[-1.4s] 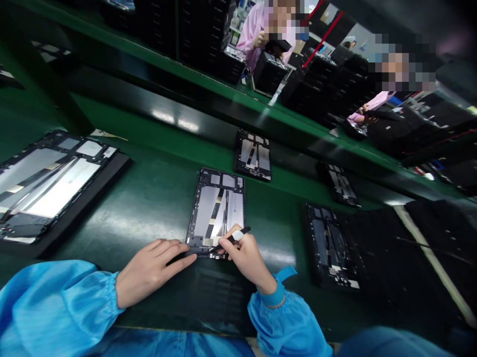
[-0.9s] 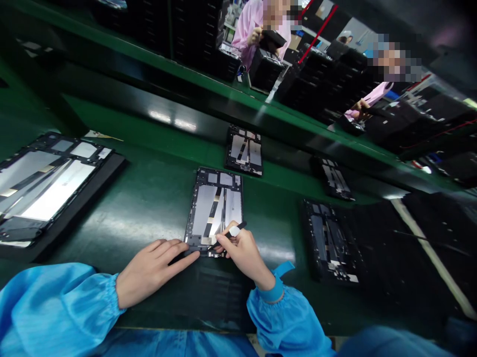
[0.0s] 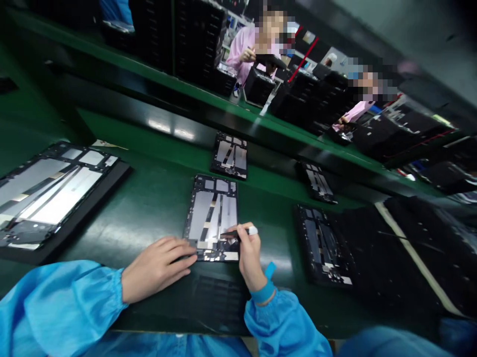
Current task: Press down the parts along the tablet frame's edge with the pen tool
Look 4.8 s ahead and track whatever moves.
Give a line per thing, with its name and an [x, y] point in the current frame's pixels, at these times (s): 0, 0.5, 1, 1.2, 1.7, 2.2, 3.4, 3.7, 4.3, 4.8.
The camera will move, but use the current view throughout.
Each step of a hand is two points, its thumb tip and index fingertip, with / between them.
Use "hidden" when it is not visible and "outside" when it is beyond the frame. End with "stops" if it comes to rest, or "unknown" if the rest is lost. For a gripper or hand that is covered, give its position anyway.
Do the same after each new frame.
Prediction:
black pen tool with white band: [242, 232] [236, 188] [244, 184] [250, 227] [257, 263] [222, 262] [236, 264] [236, 266] [229, 275] [229, 278]
open tablet frame with flex cables: [213, 217] [177, 137] [110, 110] stops
open tablet frame with flex cables: [230, 157] [230, 157] [220, 161] [223, 199] [221, 220] stops
left hand: [186, 266]/[196, 261] [167, 165]/[174, 158] [190, 166]/[192, 157] [194, 222]/[196, 201] [193, 257]/[197, 237] [198, 257]/[198, 258] [183, 261]/[202, 253] [183, 260]/[202, 253] [182, 263]/[198, 258] [173, 307]/[188, 303]
right hand: [238, 225]/[238, 232] [235, 181]/[232, 177] [241, 176]/[245, 172] [235, 240]/[245, 212] [238, 259]/[242, 236] [209, 257]/[207, 245] [224, 261]/[215, 250] [224, 260]/[216, 258] [215, 271]/[207, 266] [211, 276]/[206, 279]

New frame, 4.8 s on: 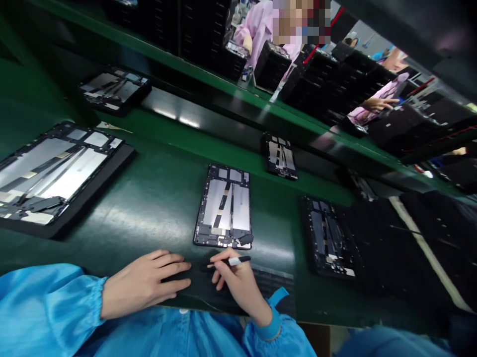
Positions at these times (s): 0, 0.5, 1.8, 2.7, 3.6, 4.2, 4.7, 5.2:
black pen tool with white band: [231, 262] [218, 261] [225, 215] [242, 228] [240, 227] [257, 222] [244, 209] [235, 169]
open tablet frame with flex cables: [225, 206] [225, 206] [225, 206] [225, 206] [225, 206] [225, 206] [177, 196] [164, 110]
left hand: [177, 285]/[191, 282] [182, 284]/[195, 281] [188, 247]/[200, 242] [183, 245]/[203, 240] [185, 245]/[206, 239] [189, 242]/[204, 238] [137, 202]/[140, 183] [144, 115]/[135, 107]
right hand: [214, 259]/[209, 261] [201, 263]/[205, 265] [210, 220]/[214, 223] [231, 224]/[232, 230] [228, 225]/[230, 231] [248, 215]/[245, 223] [241, 198]/[227, 196] [235, 165]/[236, 157]

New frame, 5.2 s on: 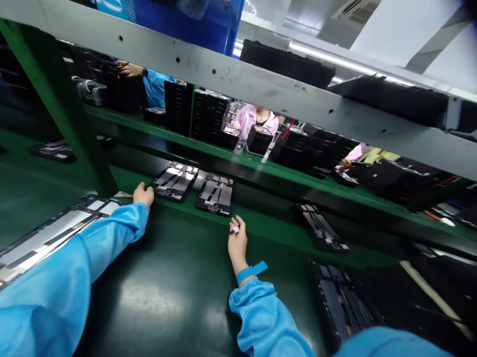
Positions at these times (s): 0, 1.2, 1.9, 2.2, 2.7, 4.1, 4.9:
black pen tool with white band: [235, 230] [247, 350] [217, 328] [212, 333] [212, 333] [225, 350] outside
open tablet frame with flex cables: [174, 180] [131, 179] stops
open tablet frame with flex cables: [215, 193] [221, 274] [220, 269] stops
left hand: [158, 185]/[152, 179] [194, 327]/[199, 306] [193, 323]/[193, 326] [179, 330]/[194, 322] [170, 329]/[194, 322] [170, 332]/[191, 323] outside
right hand: [234, 226]/[235, 217] [234, 331]/[231, 308] [203, 324]/[201, 298] [208, 327]/[199, 299] [208, 326]/[200, 296] [208, 343]/[202, 336] outside

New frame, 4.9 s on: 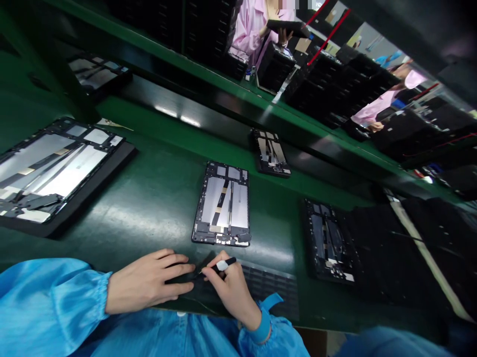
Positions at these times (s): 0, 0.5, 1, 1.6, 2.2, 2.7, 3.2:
black pen tool with white band: [219, 267] [228, 213] [226, 213] [230, 214] [239, 224] [237, 223] [243, 218]
open tablet frame with flex cables: [223, 203] [223, 203] [223, 203] [223, 203] [223, 203] [223, 203] [212, 205]
left hand: [182, 292]/[194, 285] [187, 248]/[196, 243] [186, 243]/[198, 238] [181, 242]/[201, 239] [183, 243]/[202, 238] [188, 242]/[207, 237] [194, 247]/[200, 236]
right hand: [203, 269]/[206, 271] [214, 216]/[217, 219] [212, 215]/[214, 221] [216, 215]/[220, 220] [226, 222]/[228, 227] [225, 222]/[227, 227] [234, 210]/[232, 217]

